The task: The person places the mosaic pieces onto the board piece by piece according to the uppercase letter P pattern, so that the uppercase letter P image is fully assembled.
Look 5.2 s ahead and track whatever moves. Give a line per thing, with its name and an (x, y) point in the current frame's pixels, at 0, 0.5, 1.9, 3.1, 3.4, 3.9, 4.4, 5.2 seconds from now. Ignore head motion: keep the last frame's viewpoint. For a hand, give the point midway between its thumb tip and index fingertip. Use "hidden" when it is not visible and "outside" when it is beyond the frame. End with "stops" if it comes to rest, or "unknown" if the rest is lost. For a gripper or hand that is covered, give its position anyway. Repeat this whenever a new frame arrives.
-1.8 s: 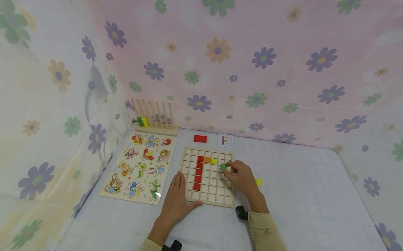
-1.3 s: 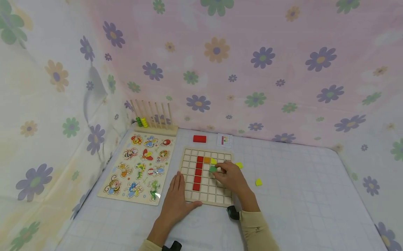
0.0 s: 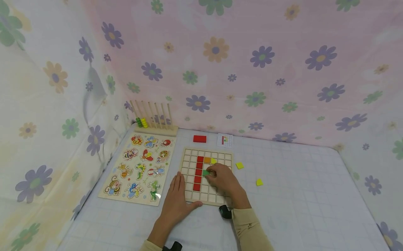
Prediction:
right hand: (210, 175) (209, 175) (218, 171) (263, 183) (262, 182) (260, 179) stops

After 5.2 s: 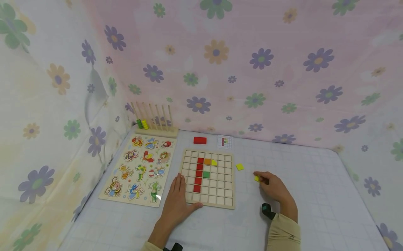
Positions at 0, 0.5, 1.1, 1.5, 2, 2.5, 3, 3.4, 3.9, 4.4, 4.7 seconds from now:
yellow rounded-corner mosaic tile: (257, 178) (257, 176) (257, 177) (256, 176) (256, 176) (242, 174) (224, 175) (220, 174) (214, 175) stops
right hand: (261, 179) (260, 178) (262, 177) (259, 178) (258, 178) (245, 176) (226, 177) (221, 177) (215, 177) stops

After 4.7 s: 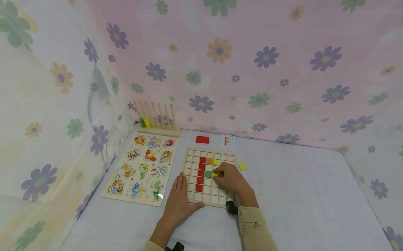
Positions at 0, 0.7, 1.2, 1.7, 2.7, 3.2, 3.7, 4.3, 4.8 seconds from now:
yellow square mosaic tile: (242, 167) (242, 167) (242, 167) (242, 167) (243, 167) (242, 165) (239, 165) (223, 169) (217, 168)
right hand: (216, 176) (216, 176) (215, 176) (230, 169) (247, 170) (249, 168) (244, 168) (228, 171) (222, 171)

